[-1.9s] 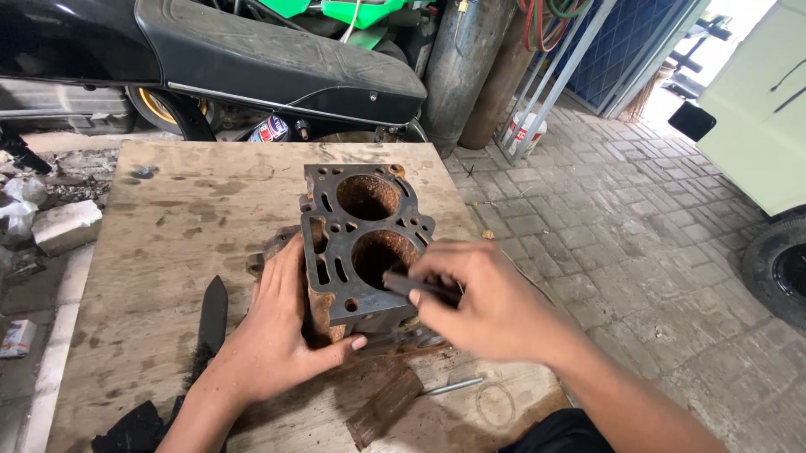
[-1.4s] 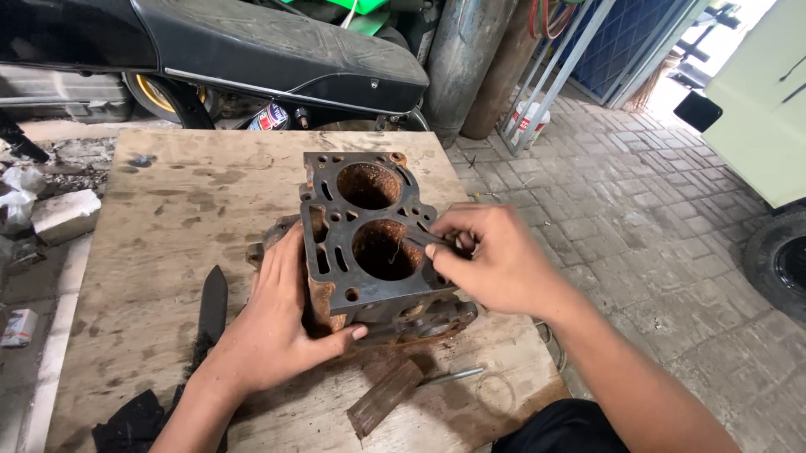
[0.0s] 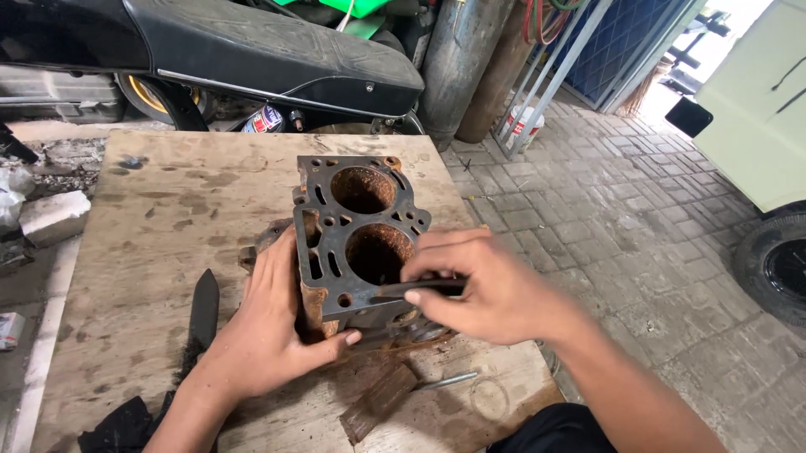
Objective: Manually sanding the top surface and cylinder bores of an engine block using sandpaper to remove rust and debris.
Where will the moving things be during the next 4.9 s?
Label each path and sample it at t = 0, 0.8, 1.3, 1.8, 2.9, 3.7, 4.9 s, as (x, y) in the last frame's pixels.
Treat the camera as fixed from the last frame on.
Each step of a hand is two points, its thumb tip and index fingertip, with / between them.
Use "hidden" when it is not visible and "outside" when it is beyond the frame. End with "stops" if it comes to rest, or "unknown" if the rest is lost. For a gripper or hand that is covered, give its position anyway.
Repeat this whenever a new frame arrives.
folded dark sandpaper: (419, 288) (424, 293) (449, 270) (438, 259) (427, 285) (429, 279) (427, 286)
right hand: (408, 294)/(404, 299) (414, 302)/(411, 312) (449, 276)/(441, 277) (426, 265)/(420, 270) (425, 295)/(411, 292) (423, 288)/(413, 290) (424, 294)/(413, 298)

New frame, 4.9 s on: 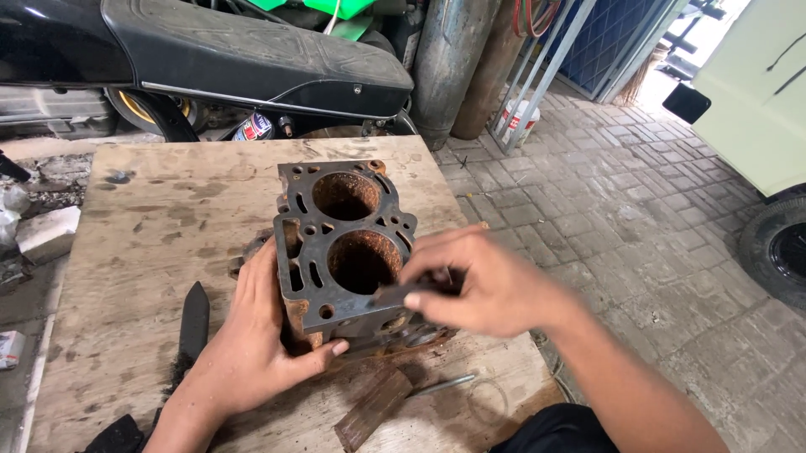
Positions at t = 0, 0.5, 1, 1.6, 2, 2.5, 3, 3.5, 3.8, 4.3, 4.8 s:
folded dark sandpaper: (413, 292) (412, 279) (429, 261) (436, 273) (429, 279) (422, 268) (430, 275) (446, 283) (437, 272) stops
right hand: (410, 301)/(399, 305) (407, 289)/(399, 294) (419, 266)/(410, 268) (435, 282)/(427, 280) (428, 283)/(419, 281) (417, 272)/(407, 268) (428, 281)/(419, 282) (444, 294)/(434, 286) (443, 283)/(438, 284) (442, 280)/(432, 281) (441, 288)/(446, 287)

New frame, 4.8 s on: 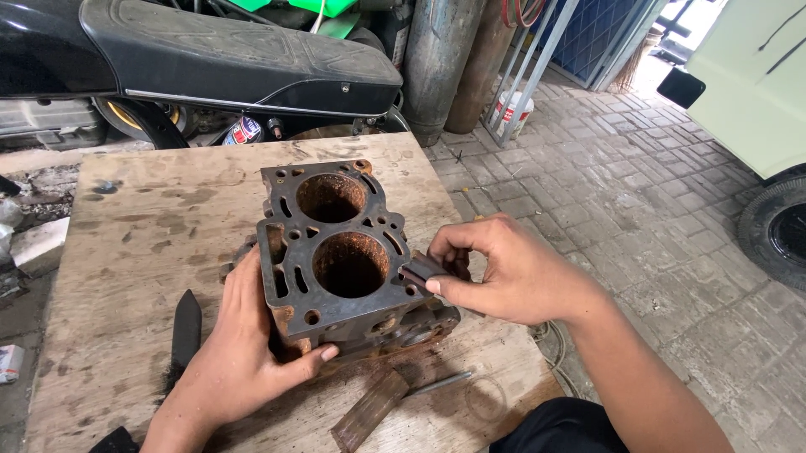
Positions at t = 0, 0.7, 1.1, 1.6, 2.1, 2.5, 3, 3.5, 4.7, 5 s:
folded dark sandpaper: (426, 273) (428, 271) (425, 270) (408, 246) (405, 227) (411, 242) (405, 236) (399, 226) (404, 217) (401, 223)
right hand: (428, 286)/(434, 285) (417, 284)/(436, 282) (414, 284)/(430, 281) (392, 256)/(405, 248) (402, 236)/(402, 229) (405, 249)/(403, 244) (400, 250)/(412, 246) (391, 235)/(403, 230) (394, 221)/(389, 222) (391, 228)/(391, 235)

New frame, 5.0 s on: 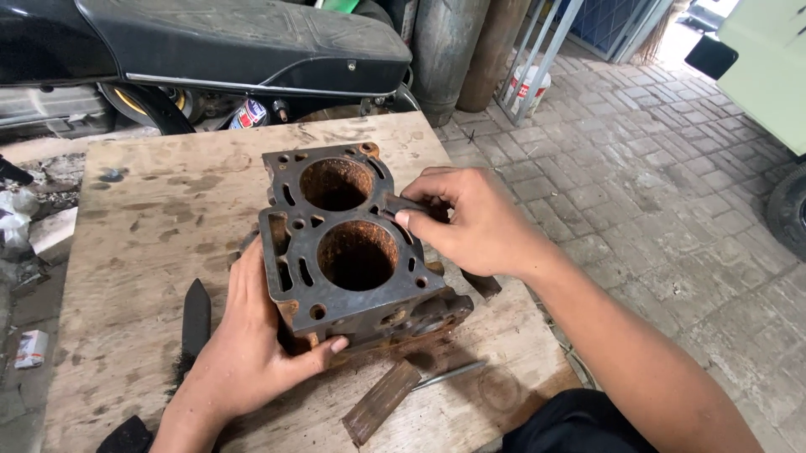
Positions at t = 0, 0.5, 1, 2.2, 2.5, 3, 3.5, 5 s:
folded dark sandpaper: (409, 209) (411, 190) (409, 203) (407, 215) (407, 215) (420, 236) (412, 231) (430, 251)
right hand: (398, 214)/(398, 222) (398, 198)/(389, 198) (392, 212)/(384, 213) (389, 224)/(390, 225) (388, 224)/(390, 228) (399, 246)/(394, 239) (391, 241)/(389, 234) (408, 257)/(404, 241)

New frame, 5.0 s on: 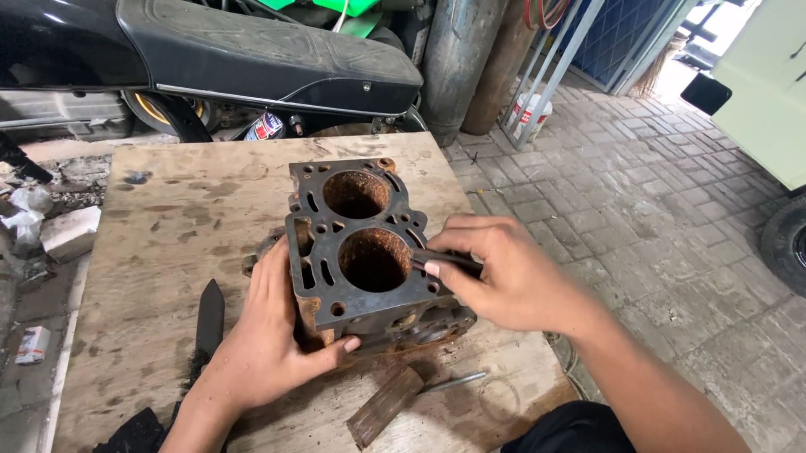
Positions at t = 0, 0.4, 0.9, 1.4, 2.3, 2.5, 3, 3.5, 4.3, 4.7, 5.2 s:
folded dark sandpaper: (443, 260) (439, 272) (442, 278) (445, 276) (448, 264) (458, 255) (444, 231) (429, 223) (366, 221) (349, 230) (370, 221)
right hand: (424, 265)/(418, 251) (421, 274)/(408, 274) (419, 285)/(410, 288) (423, 280)/(415, 284) (428, 268)/(424, 270) (437, 257)/(436, 263) (436, 236)/(432, 237) (426, 230)/(432, 226) (361, 226)/(352, 213) (353, 236)/(341, 229) (370, 222)/(359, 214)

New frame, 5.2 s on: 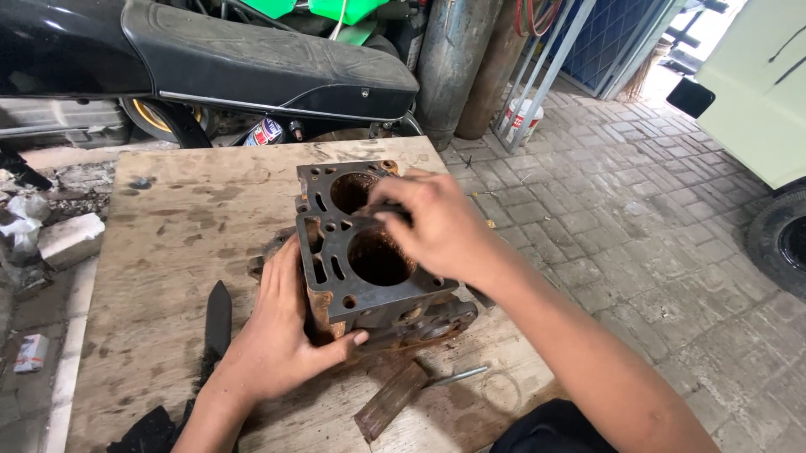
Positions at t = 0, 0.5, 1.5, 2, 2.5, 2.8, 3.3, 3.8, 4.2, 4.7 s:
folded dark sandpaper: (379, 216) (399, 200) (397, 213) (406, 213) (412, 214) (400, 211) (389, 206) (413, 221) (415, 217) (438, 253)
right hand: (379, 218)/(368, 210) (393, 210)/(382, 198) (388, 224)/(380, 211) (403, 223)/(394, 212) (405, 229)/(403, 222) (400, 225)/(398, 216) (390, 222)/(397, 216) (409, 238)/(411, 232) (408, 236)/(407, 228) (425, 272)/(428, 266)

